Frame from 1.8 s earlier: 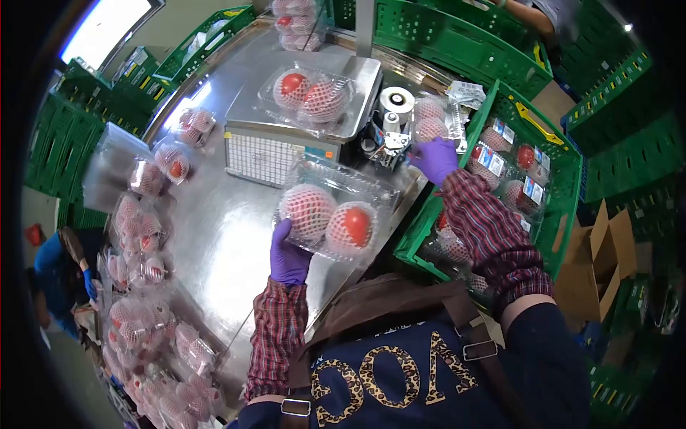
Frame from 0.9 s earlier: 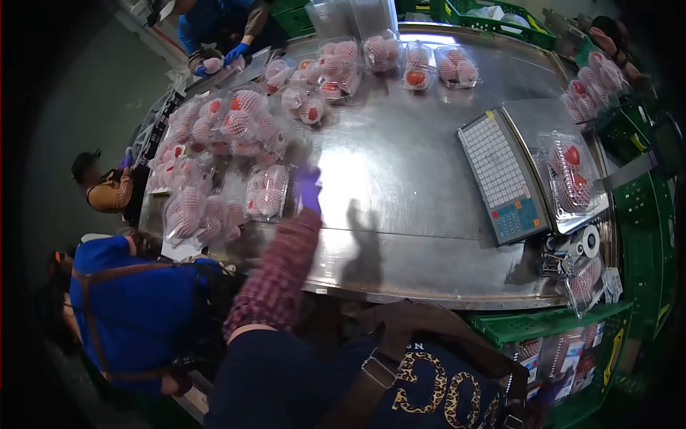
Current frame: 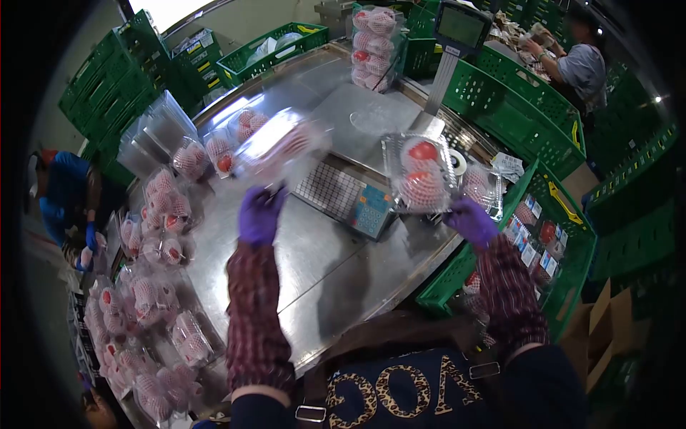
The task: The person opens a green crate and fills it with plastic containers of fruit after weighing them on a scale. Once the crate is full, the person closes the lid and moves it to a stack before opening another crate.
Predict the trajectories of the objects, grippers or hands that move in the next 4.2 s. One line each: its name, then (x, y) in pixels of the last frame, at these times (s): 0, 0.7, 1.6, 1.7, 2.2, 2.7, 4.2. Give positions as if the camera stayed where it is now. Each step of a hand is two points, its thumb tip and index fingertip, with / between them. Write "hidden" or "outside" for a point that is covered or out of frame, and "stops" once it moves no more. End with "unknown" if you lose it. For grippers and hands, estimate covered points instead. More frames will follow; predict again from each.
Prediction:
clear box of two netted fruits: (420, 172) (378, 253) (529, 223) (530, 224) hidden hidden (529, 226)
clear box of two netted fruits: (279, 148) (370, 135) (370, 135) (370, 135) (370, 135) (421, 156) (561, 202)
clear box of three netted fruits: (221, 153) (221, 153) (221, 153) (221, 153) (223, 152) (300, 98) (355, 129)
left hand: (259, 195)/(262, 194) (366, 263)/(349, 232) (267, 231)/(260, 224) (249, 213)/(243, 206) (216, 150)/(213, 147) (296, 96)/(303, 87) (479, 234)/(463, 204)
right hand: (455, 204)/(451, 197) (459, 221)/(465, 214) (553, 224)/(546, 220) (551, 223)/(550, 219) (422, 128)/(417, 125) (455, 187)/(453, 187) (581, 220)/(575, 210)

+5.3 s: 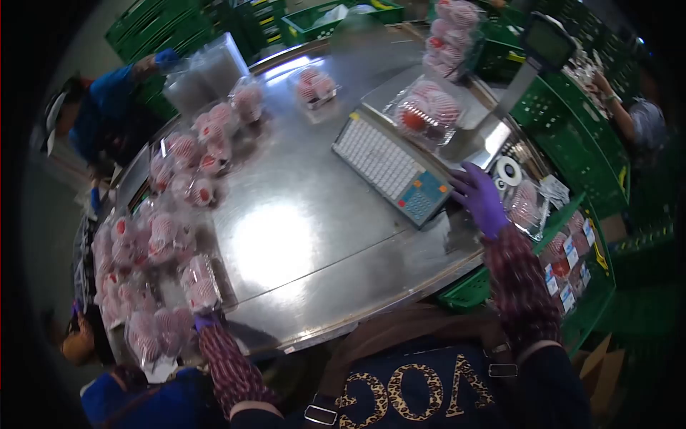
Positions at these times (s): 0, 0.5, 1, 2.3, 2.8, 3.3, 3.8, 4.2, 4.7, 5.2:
clear box of three netted fruits: (427, 110) (471, 154) (476, 234) (526, 353) hidden hidden hidden hidden hidden hidden
clear box of four netted fruits: (200, 284) (258, 249) (445, 128) (445, 128) (445, 128) (442, 128) (480, 232) (435, 246) (545, 268) (557, 323)
clear box of three netted fruits: hidden hidden hidden (179, 234) (160, 233) (235, 189) (448, 125) stops
left hand: (201, 301)/(204, 300) (249, 294)/(246, 279) (443, 195)/(449, 191) (321, 237)/(323, 231) (169, 244)/(174, 242) (225, 229)/(223, 230) (438, 197)/(448, 202) (416, 247)/(412, 220) (517, 287)/(514, 240) (312, 248)/(315, 243)
right hand: (471, 167)/(461, 164) (494, 194)/(493, 187) (512, 281)/(507, 260) (544, 363)/(540, 354) (516, 248)/(516, 229) (489, 156)/(483, 153) (507, 279)/(504, 258) (510, 231)/(514, 227) (567, 301)/(560, 282) (567, 332)/(577, 322)

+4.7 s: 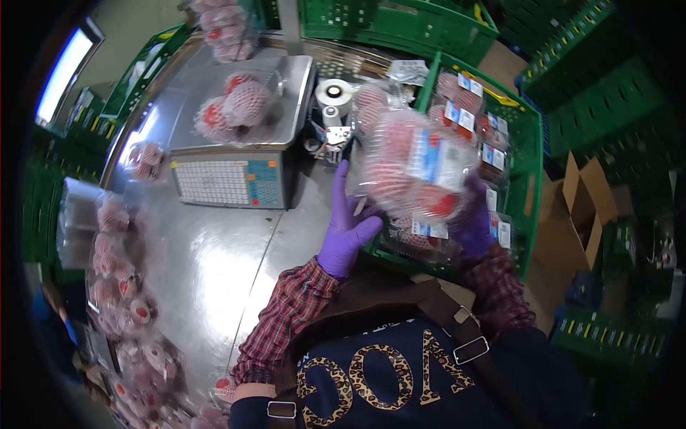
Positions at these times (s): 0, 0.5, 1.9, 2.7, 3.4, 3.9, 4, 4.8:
clear box of four netted fruits: (413, 164) (496, 189) hidden (495, 192) stops
clear box of three netted fruits: (236, 107) (236, 107) (283, 117) (275, 196) (364, 162) (508, 144) stops
clear box of two netted fruits: hidden hidden (139, 269) (248, 100) stops
clear box of three netted fruits: hidden (134, 315) (134, 315) (134, 315) (134, 315) (134, 315) (134, 315) (123, 297)
left hand: (370, 220)/(342, 169) (218, 297)/(220, 289) (121, 295)/(112, 284) (232, 230)/(250, 205) (326, 200)/(317, 162) (227, 274)/(230, 266) (210, 304)/(211, 299) (119, 301)/(117, 299)
right hand: (470, 178)/(451, 162) (515, 189)/(521, 173) (336, 128)/(333, 129) (363, 187)/(362, 169) (425, 164)/(416, 141) (521, 159)/(523, 143) (522, 145)/(525, 139) (250, 131)/(251, 125)

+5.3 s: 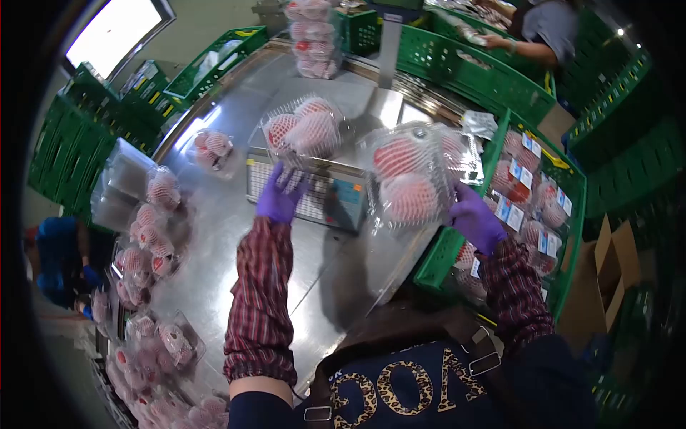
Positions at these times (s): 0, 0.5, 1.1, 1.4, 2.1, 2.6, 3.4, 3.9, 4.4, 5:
clear box of two netted fruits: (500, 219) (500, 219) (500, 219) (500, 219) (502, 221) (505, 222) (579, 292) (561, 274) (549, 255) (549, 255)
clear box of two netted fruits: (513, 180) (513, 180) (513, 180) (513, 180) (523, 184) (519, 181) (598, 265) (571, 245) (555, 231) (555, 231)
clear box of two netted fruits: (523, 148) (523, 148) (523, 148) (523, 148) (533, 154) (529, 148) (608, 249) (578, 224) (562, 208) (562, 208)
clear box of three netted fruits: hidden hidden hidden (546, 288) (545, 295) (548, 301) (572, 358) (571, 328) (554, 306) (554, 306)
clear box of four netted fruits: (540, 246) (540, 246) (540, 246) (540, 246) (541, 251) (540, 252) (591, 328) (579, 297) (563, 279) (563, 279)
clear box of three netted fruits: (553, 204) (553, 204) (553, 204) (553, 204) (555, 211) (552, 211) (608, 301) (587, 267) (571, 249) (571, 249)
clear box of two netted fruits: (405, 178) (370, 238) (498, 186) (570, 169) (570, 184) (564, 181) (620, 276) (595, 243) (579, 227) (579, 227)
clear box of three netted fruits: (301, 129) (315, 121) stops
green plastic crate: (514, 214) (514, 214) (514, 214) (514, 214) (529, 233) (530, 234) (599, 293) (584, 270) (560, 254) (576, 249)
left hand: (277, 171)/(286, 170) (347, 247)/(339, 224) (496, 242)/(473, 190) (477, 260)/(470, 226) (478, 246)/(472, 222) (508, 183)/(503, 183) (585, 261)/(581, 262) (564, 248)/(559, 247) (550, 262)/(546, 250) (497, 234)/(484, 217)
right hand: (450, 211)/(438, 190) (439, 189)/(445, 182) (555, 217)/(548, 201) (590, 178)/(592, 172) (578, 248)/(578, 247) (580, 251)/(574, 248) (619, 328)/(615, 326) (605, 292)/(601, 290) (582, 275)/(577, 274) (587, 264)/(590, 261)

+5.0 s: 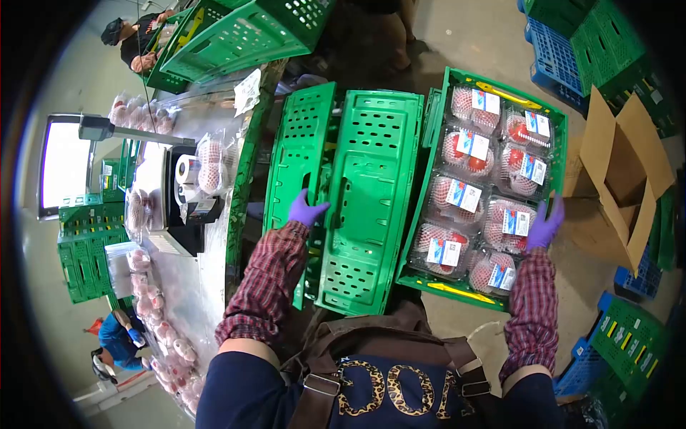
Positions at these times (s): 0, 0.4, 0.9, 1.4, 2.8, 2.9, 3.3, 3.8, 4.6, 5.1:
green folding crate: (343, 198) (308, 203) (300, 229) (260, 207) (233, 191) (233, 188) (231, 186) (274, 197) (264, 222) (237, 243)
white paper tag: hidden (293, 150) (293, 150) (292, 151) (190, 121) (203, 99) (246, 96) stops
left hand: (323, 207)/(306, 191) (236, 197)/(223, 174) (235, 206)/(239, 195) (233, 207)/(235, 192) (225, 208)/(226, 194) (226, 206)/(227, 192) (226, 208)/(228, 192) (230, 208)/(231, 193) (211, 221)/(212, 215) (199, 330)/(202, 324)
right hand: (542, 203)/(551, 195) (319, 217)/(341, 192) (385, 239)/(372, 214) (297, 148)/(302, 138) (193, 112)/(197, 108) (207, 93)/(213, 85) (217, 86)/(221, 76) (305, 143)/(312, 129) (302, 248)/(308, 230) (251, 317)/(249, 310)

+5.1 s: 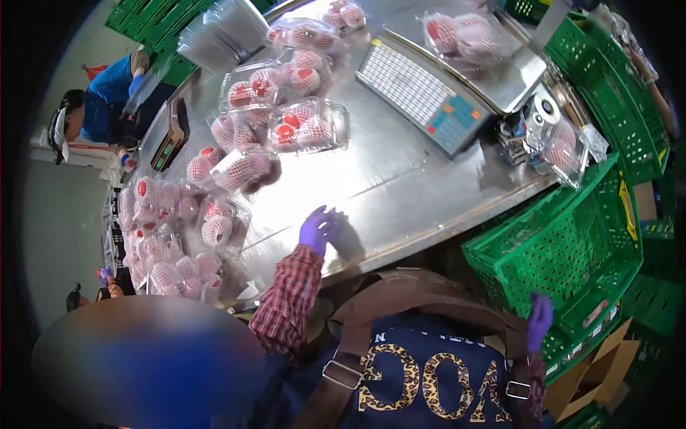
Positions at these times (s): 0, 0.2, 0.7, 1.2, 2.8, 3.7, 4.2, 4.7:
clear box of three netted fruits: (461, 38) (461, 38) (461, 38) (549, 127) (528, 267) (553, 266) (553, 266) hidden
clear box of three netted fruits: (305, 127) (305, 127) (296, 134) (436, 31) (451, 42) (566, 130) (442, 192) (564, 205)
clear box of three netted fruits: (242, 168) (242, 168) (242, 168) (242, 168) (239, 168) (486, 45) stops
left hand: (328, 214)/(328, 205) (322, 171)/(332, 169) (300, 163)/(301, 162) (423, 66)/(423, 64) (251, 164)/(249, 147) (483, 98)/(487, 82) (430, 163)/(453, 167) (542, 170)/(550, 163)
right hand: (531, 302)/(532, 295) (536, 230)/(535, 219) (509, 66)/(509, 58) (556, 187)/(557, 174) (564, 259)/(567, 255) (587, 186)/(591, 178) (548, 172)/(553, 170) (547, 249)/(561, 227)

